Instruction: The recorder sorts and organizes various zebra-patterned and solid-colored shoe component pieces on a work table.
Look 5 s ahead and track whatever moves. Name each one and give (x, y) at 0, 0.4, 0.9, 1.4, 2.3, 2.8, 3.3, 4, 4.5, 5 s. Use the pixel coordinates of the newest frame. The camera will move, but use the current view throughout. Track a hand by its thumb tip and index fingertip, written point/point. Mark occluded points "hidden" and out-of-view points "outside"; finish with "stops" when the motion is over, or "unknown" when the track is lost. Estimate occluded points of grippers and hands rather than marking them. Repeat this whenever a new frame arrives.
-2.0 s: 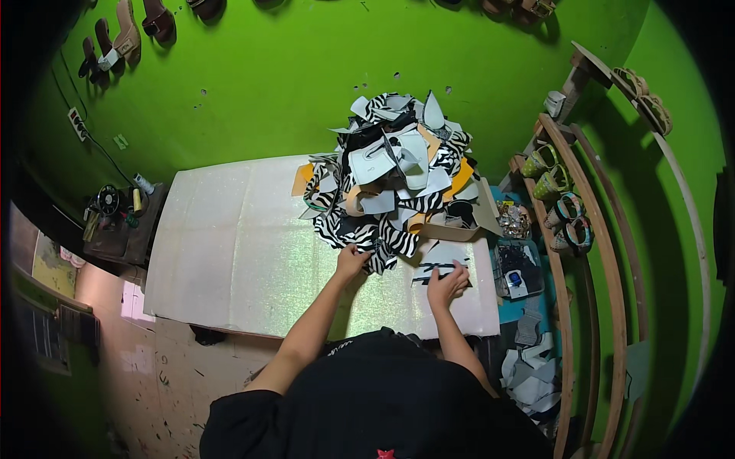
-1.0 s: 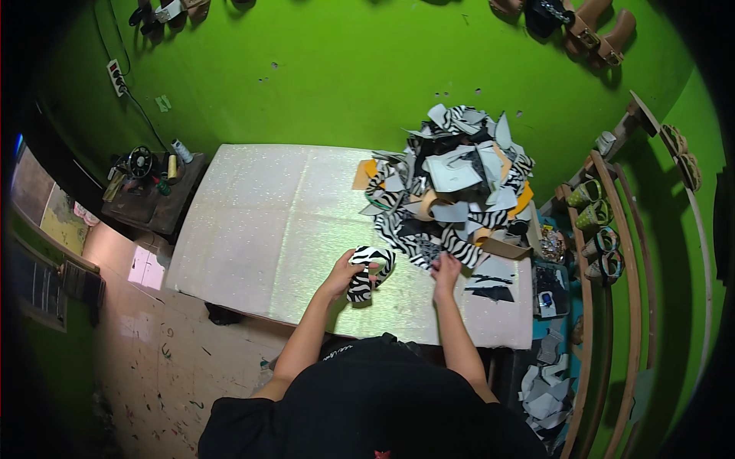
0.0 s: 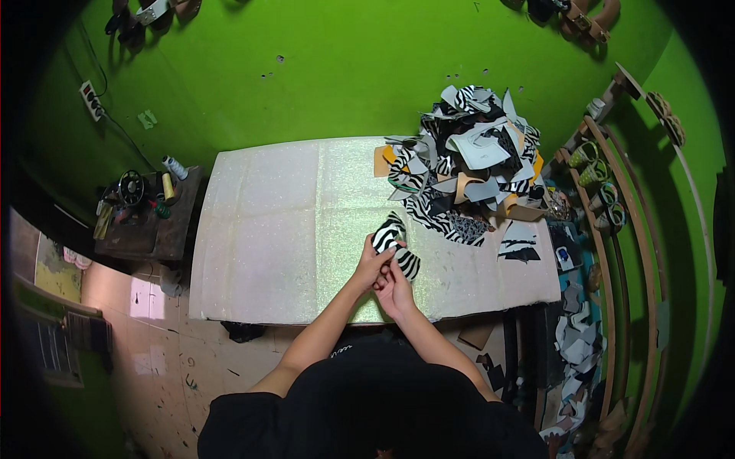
zebra-striped U-shaped shoe piece: (393, 239) (366, 224) (383, 232) (386, 227) (331, 216) (296, 214) (289, 209) (244, 176) (239, 168) (239, 166)
left hand: (392, 247)/(385, 237) (360, 236)/(358, 213) (376, 231)/(374, 207) (380, 228)/(376, 202) (321, 227)/(322, 215) (291, 233)/(291, 216) (279, 233)/(285, 219) (234, 196)/(230, 185) (237, 190)/(225, 178) (238, 189)/(229, 177)
right hand: (393, 261)/(383, 261) (404, 272)/(396, 280) (408, 212)/(407, 208) (410, 209)/(405, 211) (361, 215)/(354, 215) (332, 217)/(326, 210) (319, 215)/(318, 208) (261, 176)/(268, 173) stops

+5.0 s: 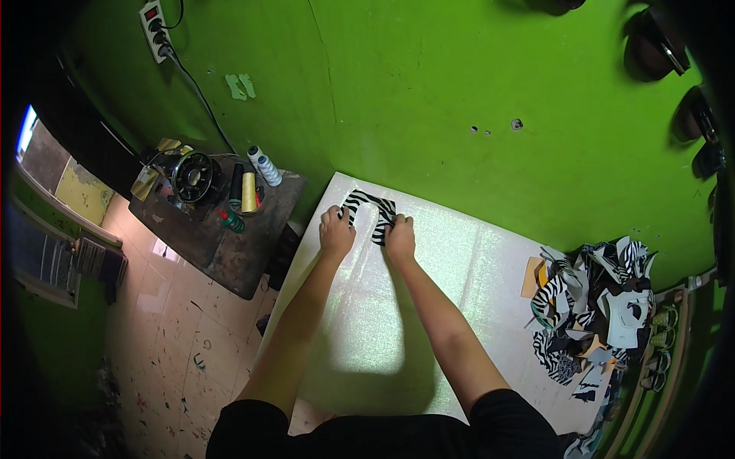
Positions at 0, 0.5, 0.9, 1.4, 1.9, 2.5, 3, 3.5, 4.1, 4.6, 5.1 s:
zebra-striped U-shaped piece with green backing: (548, 303) (548, 303) (548, 303) (548, 303) (548, 303) (548, 303) (548, 303) (548, 303) (546, 300) (548, 321) (525, 359)
zebra-striped U-shaped shoe piece: (549, 359) (549, 359) (549, 359) (549, 359) (549, 359) (549, 359) (549, 359) (549, 359) (536, 336) (533, 331) (551, 342)
left hand: (352, 229)/(345, 208) (349, 232)/(346, 217) (341, 228)/(340, 215) (338, 228)/(335, 212) (339, 229)/(337, 213) (366, 266)/(357, 248) (447, 367)/(452, 352) (501, 342)/(503, 333) (534, 303)/(534, 296) (536, 308)/(529, 292) (514, 342)/(521, 331)
right hand: (391, 227)/(397, 221) (376, 244)/(386, 230) (370, 242)/(379, 228) (367, 239)/(377, 221) (368, 229)/(384, 201) (412, 297)/(417, 280) (481, 366)/(486, 356) (512, 372)/(520, 361) (521, 357)/(534, 341) (538, 348)/(555, 333) (553, 368)/(569, 354)

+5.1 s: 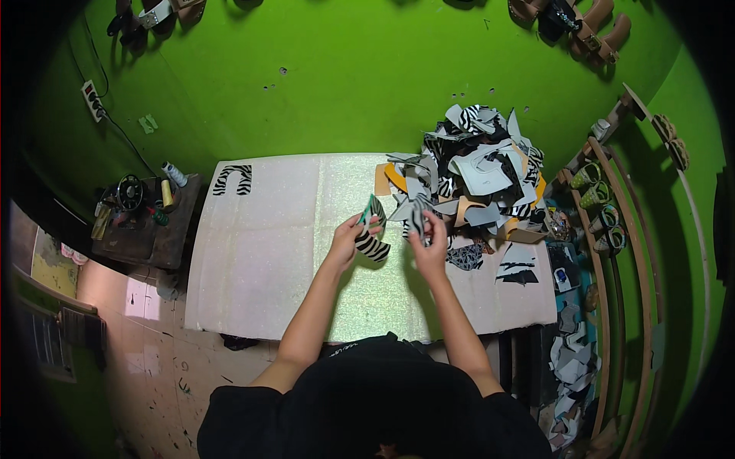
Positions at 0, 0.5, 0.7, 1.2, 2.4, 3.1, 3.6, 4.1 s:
zebra-striped U-shaped piece with green backing: (372, 229) (354, 228) (345, 235) (333, 256) (311, 247) (284, 246) (273, 244) (267, 240)
zebra-striped U-shaped shoe piece: (420, 221) (427, 235) stops
left hand: (361, 222)/(369, 213) (345, 233)/(357, 226) (336, 240)/(347, 226) (329, 243)/(339, 230) (304, 247)/(316, 224) (276, 247)/(288, 247) (267, 248)/(278, 247) (265, 248)/(272, 242)
right hand: (412, 233)/(424, 215) (346, 256)/(358, 235) (335, 256)/(350, 237) (349, 244)/(357, 219) (339, 241)/(341, 228) (315, 238)/(313, 238) (302, 247)/(301, 240) (298, 239)/(296, 239)

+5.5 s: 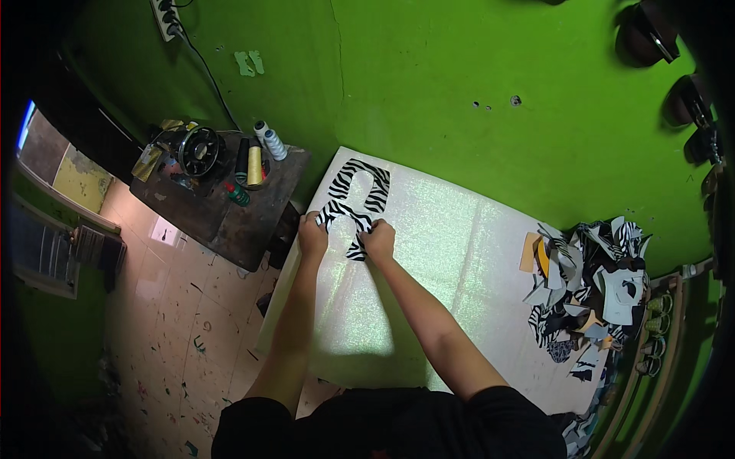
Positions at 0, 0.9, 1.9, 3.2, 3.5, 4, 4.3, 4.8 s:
zebra-striped U-shaped shoe piece: (543, 325) (543, 325) (543, 325) (531, 318) (520, 339) (512, 354) (504, 358) (479, 348)
left hand: (322, 225)/(317, 214) (331, 230)/(324, 212) (459, 342)/(462, 324) (507, 334)/(504, 324) (523, 339)/(524, 329) (506, 346)/(504, 350) (499, 359)/(508, 345) (472, 334)/(479, 336)
right hand: (364, 234)/(374, 228) (351, 257)/(363, 240) (497, 339)/(505, 331) (517, 328)/(528, 320) (527, 331)/(525, 323) (515, 354)/(534, 320) (506, 341)/(515, 318) (484, 346)/(494, 320)

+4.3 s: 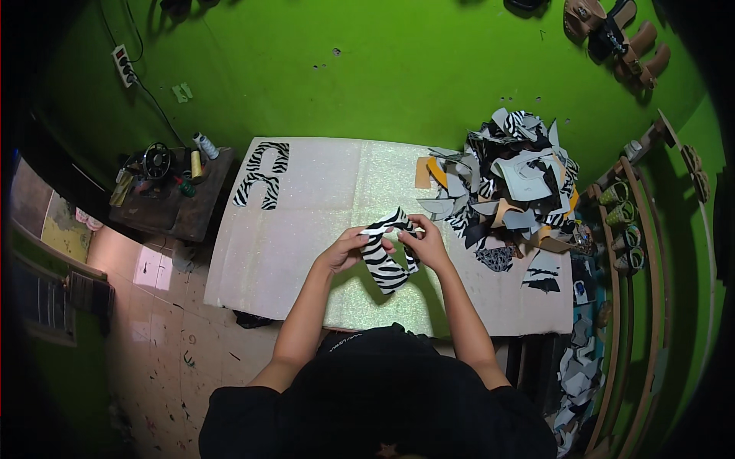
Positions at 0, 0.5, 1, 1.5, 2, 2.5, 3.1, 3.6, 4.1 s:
zebra-striped U-shaped shoe piece: (388, 244) (357, 239) (345, 235) (331, 234) (309, 221) (280, 213) (262, 189) (262, 187) (267, 160)
left hand: (370, 237)/(388, 231) (344, 225)/(359, 231) (332, 226)/(338, 223) (321, 228)/(325, 224) (294, 242)/(301, 229) (266, 227)/(269, 220) (247, 196)/(244, 188) (253, 199)/(244, 194) (260, 175)/(248, 163)
right hand: (398, 237)/(404, 218) (372, 243)/(380, 222) (367, 239)/(373, 236) (357, 241)/(358, 234) (339, 227)/(339, 223) (306, 223)/(307, 215) (282, 197)/(287, 195) (280, 200)/(290, 193) (284, 175)/(292, 170)

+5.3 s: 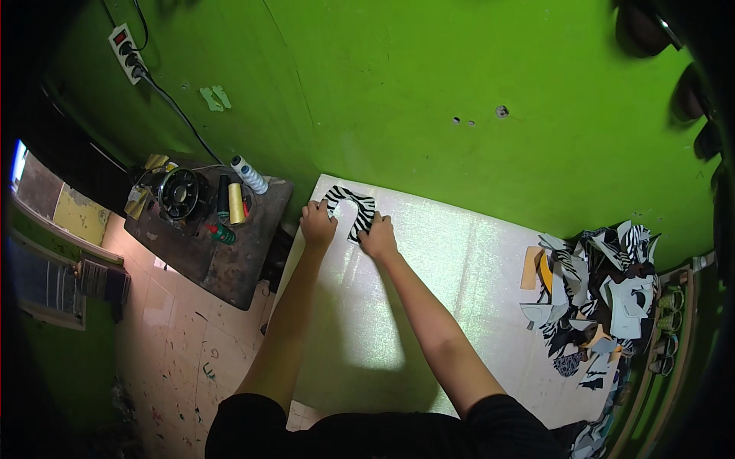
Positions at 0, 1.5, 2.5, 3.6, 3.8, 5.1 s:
zebra-striped U-shaped shoe piece: hidden hidden (567, 255) (554, 312) (543, 324) (500, 387)
zebra-striped piece with grey backing: hidden hidden (565, 301) (597, 354) (594, 364) hidden
left hand: (333, 219)/(324, 199) (526, 359)/(527, 349) (562, 271)/(560, 258) (550, 310)/(545, 294) (539, 316)/(538, 304) (495, 402)/(518, 368)
right hand: (361, 232)/(376, 217) (535, 355)/(541, 345) (566, 303)/(575, 295) (605, 349)/(619, 327) (598, 367)/(605, 351) (528, 373)/(533, 353)

